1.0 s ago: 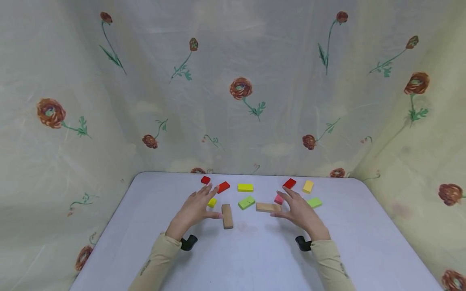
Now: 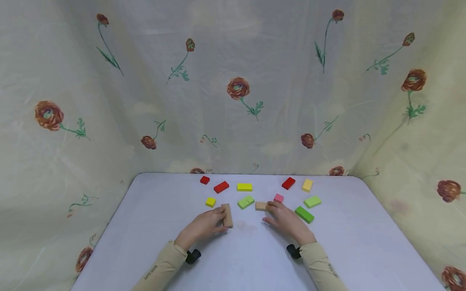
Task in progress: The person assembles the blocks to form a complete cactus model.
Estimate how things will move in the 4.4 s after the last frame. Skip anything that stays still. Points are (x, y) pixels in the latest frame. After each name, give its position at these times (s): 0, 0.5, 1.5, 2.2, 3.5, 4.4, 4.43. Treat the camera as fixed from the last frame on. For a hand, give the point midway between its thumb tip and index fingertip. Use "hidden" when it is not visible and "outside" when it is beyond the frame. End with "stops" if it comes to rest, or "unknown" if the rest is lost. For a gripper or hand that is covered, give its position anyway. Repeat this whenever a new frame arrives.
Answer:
long plain wooden block: (227, 215) (227, 215) (240, 241) (247, 268) stops
left hand: (232, 217) (232, 217) (244, 243) (252, 268) stops

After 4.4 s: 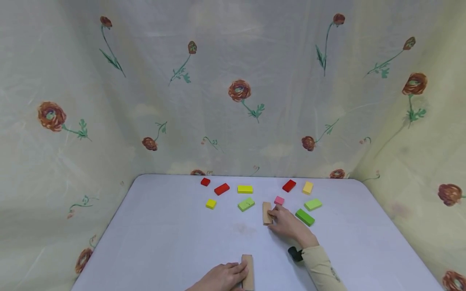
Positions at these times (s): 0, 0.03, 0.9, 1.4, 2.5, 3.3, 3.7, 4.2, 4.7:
long plain wooden block: (267, 213) (267, 213) (267, 213) (267, 213) (252, 225) (247, 231) (247, 235) (247, 238) (247, 240)
right hand: (270, 216) (270, 216) (269, 207) (269, 207) (253, 219) (249, 225) (249, 228) (249, 230) (248, 233)

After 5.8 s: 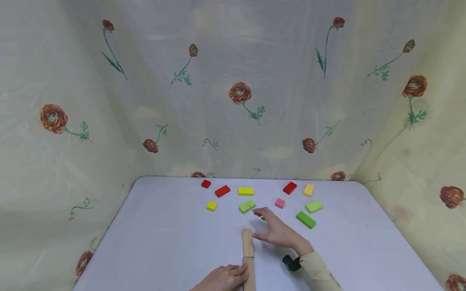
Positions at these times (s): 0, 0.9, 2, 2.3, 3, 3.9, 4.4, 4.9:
small pink square block: (280, 203) (280, 203) (279, 203) (279, 203) (273, 207) (258, 215) (250, 220) (247, 223)
right hand: (256, 218) (282, 196) (284, 200) (283, 200) (277, 204) (263, 210) (255, 215) (253, 218)

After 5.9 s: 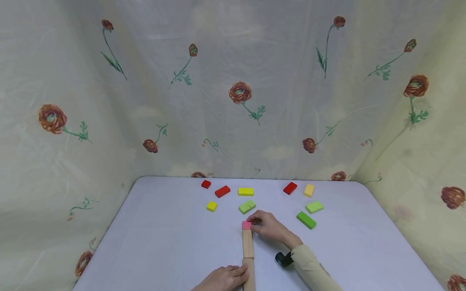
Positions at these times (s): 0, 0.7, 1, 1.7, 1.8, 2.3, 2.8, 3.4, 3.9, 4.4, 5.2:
dark green rectangular block: (306, 220) (306, 220) (306, 220) (306, 220) (306, 220) (306, 220) (305, 221) (304, 221) (298, 221) (287, 223) (270, 231)
right hand: (252, 219) (255, 218) (260, 215) (282, 207) (287, 206) (304, 207) (308, 213) (306, 216) (299, 217) (289, 219) (273, 226)

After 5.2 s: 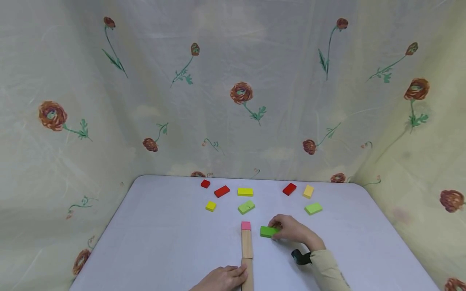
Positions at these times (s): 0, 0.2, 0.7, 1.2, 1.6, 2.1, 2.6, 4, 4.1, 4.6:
dark green rectangular block: (269, 232) (267, 234) (262, 237) stops
right hand: (272, 227) (270, 228) (265, 231) (263, 232) (263, 232) (268, 221) (293, 199) (316, 205) stops

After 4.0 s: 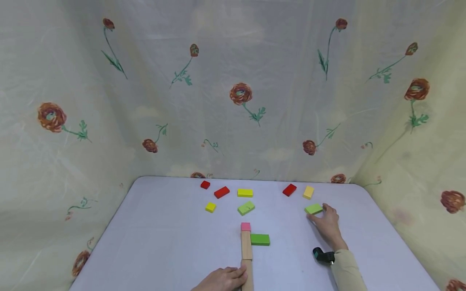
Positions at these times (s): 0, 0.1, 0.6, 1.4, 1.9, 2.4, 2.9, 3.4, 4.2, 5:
light green rectangular block: (314, 209) (314, 208) (312, 210) (291, 213) (277, 217) (271, 221) (269, 225) stops
right hand: (316, 206) (316, 206) (314, 207) (294, 211) (280, 214) (274, 217) (271, 219) (271, 221) (271, 221) (285, 211)

